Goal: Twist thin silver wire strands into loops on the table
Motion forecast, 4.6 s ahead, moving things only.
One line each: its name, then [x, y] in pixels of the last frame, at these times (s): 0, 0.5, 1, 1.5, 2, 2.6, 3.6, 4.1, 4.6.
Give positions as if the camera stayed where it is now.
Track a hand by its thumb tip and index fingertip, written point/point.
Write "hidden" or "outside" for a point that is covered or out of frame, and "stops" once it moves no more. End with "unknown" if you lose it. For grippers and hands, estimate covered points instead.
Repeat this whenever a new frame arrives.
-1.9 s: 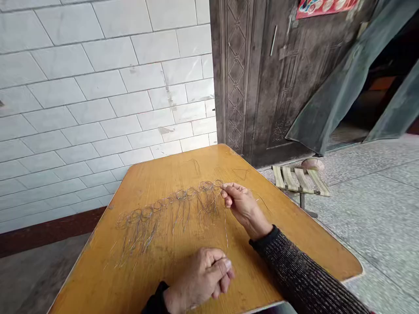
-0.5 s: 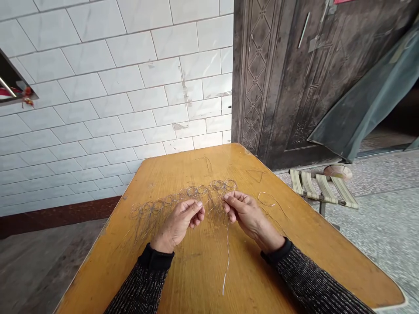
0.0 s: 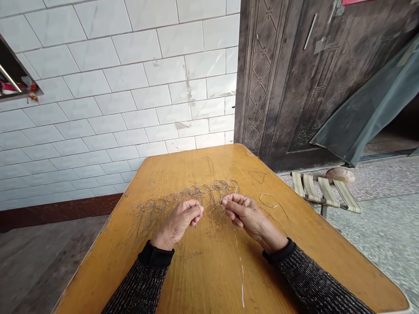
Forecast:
thin silver wire strand: [234, 229] [235, 232] [233, 230] [239, 233] [220, 228] [217, 185] [208, 163] hidden hidden
left hand: [203, 209]/[199, 218] [200, 205]/[194, 217] [205, 210]/[205, 211] [203, 212]/[208, 216] [182, 195]/[186, 196] [191, 205]/[199, 200] unknown
right hand: [223, 200]/[224, 206] [221, 203]/[223, 209] [221, 202]/[223, 207] [220, 206]/[224, 212] [212, 221]/[211, 221] [213, 175]/[212, 178] [208, 164]/[210, 165] [231, 164]/[232, 166] [290, 207]/[287, 209]

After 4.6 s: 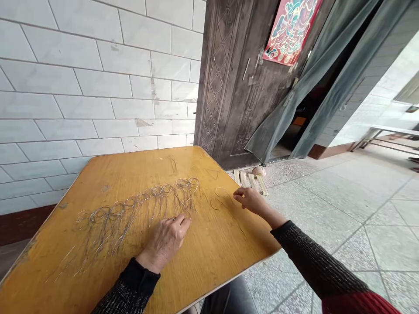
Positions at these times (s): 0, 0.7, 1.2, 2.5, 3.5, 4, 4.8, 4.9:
thin dull silver wire strand: [234, 213] [227, 208] [196, 214] [184, 224] [207, 229] [203, 228] [195, 232] [191, 229]
left hand: [181, 225]/[187, 228] [181, 224]/[188, 225] [179, 207]/[181, 205] [179, 209]/[182, 207] [172, 218]/[180, 219] [164, 212]/[168, 213] [172, 219]/[175, 223] [170, 216]/[173, 218]
right hand: [236, 197]/[234, 199] [231, 208]/[229, 210] [190, 207]/[192, 209] [189, 197]/[181, 198] [192, 209]/[188, 215] [192, 203]/[189, 210] [187, 210]/[184, 214] [188, 206]/[184, 207]

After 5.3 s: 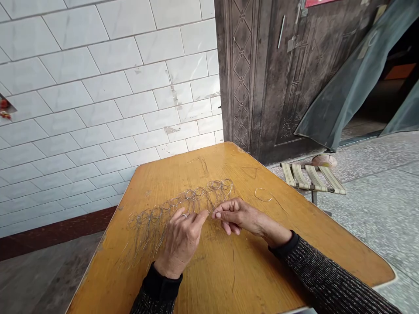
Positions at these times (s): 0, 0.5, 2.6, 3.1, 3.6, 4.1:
thin dull silver wire strand: [232, 241] [235, 247] [206, 235] [214, 249] [218, 224] [221, 227]
left hand: [195, 220]/[207, 214] [203, 221]/[209, 223] [196, 216]/[200, 217] [202, 217]/[208, 218] [211, 220]/[215, 219] [224, 225]/[225, 229]
right hand: [214, 215]/[215, 223] [212, 221]/[214, 230] [208, 235]/[201, 236] [205, 218]/[215, 224] [218, 197]/[223, 206] [215, 203]/[218, 209]

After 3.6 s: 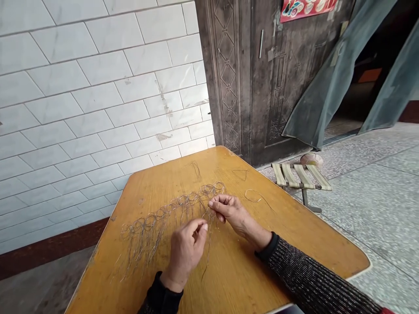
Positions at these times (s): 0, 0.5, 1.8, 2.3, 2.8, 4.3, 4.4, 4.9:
thin dull silver wire strand: [209, 229] [212, 232] [218, 229] [221, 228] [218, 227] [224, 234] [224, 234] [208, 226]
left hand: [202, 225]/[207, 224] [216, 230]/[217, 233] [225, 235]/[222, 241] [228, 241]/[227, 244] [210, 225]/[215, 230] [188, 221]/[194, 222] [188, 220]/[192, 219] [184, 218]/[188, 221]
right hand: [208, 202]/[214, 211] [206, 208]/[209, 213] [212, 201]/[218, 207] [213, 199]/[219, 205] [211, 202]/[218, 208] [208, 212]/[217, 217] [207, 212]/[216, 216] [203, 215]/[202, 210]

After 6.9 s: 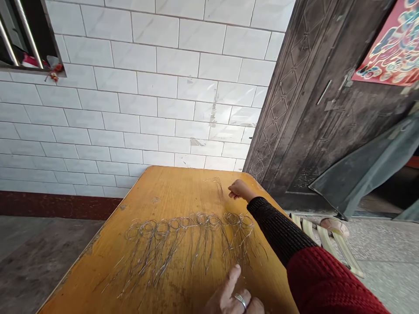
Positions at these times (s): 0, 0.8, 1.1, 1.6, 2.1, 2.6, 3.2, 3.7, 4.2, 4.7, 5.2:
thin silver wire strand: hidden [299, 248] [296, 251] [261, 287] [251, 284] [262, 304] [267, 300] outside [277, 303] [274, 303] outside
right hand: [225, 187]/[226, 188] [295, 246]/[293, 245] [292, 244]/[287, 246] [243, 246]/[243, 251] [245, 248]/[242, 241] [248, 248]/[232, 242] [257, 257]/[245, 257] [255, 264]/[244, 265] [253, 262]/[246, 264] [248, 255]/[248, 260] [246, 269]/[246, 273]

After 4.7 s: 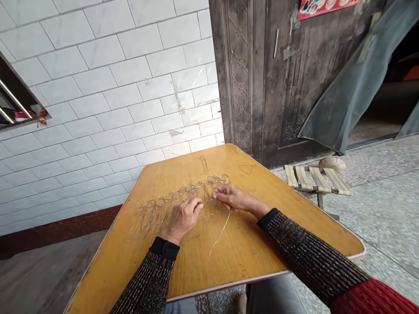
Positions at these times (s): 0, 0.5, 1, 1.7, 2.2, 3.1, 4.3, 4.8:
thin silver wire strand: [228, 216] [231, 221] [230, 218] [219, 221] [215, 224] [214, 237] [215, 207] [213, 222]
left hand: [201, 206]/[203, 206] [204, 210]/[205, 216] [197, 208]/[198, 215] [197, 206]/[204, 206] [199, 206]/[202, 209] [200, 211]/[204, 214] [212, 210]/[215, 216] [218, 212]/[219, 215]
right hand: [212, 197]/[215, 200] [211, 205]/[214, 209] [212, 203]/[213, 205] [212, 208]/[208, 207] [206, 209]/[207, 210] [209, 220]/[209, 220] [209, 192]/[216, 202] [208, 194]/[214, 200]

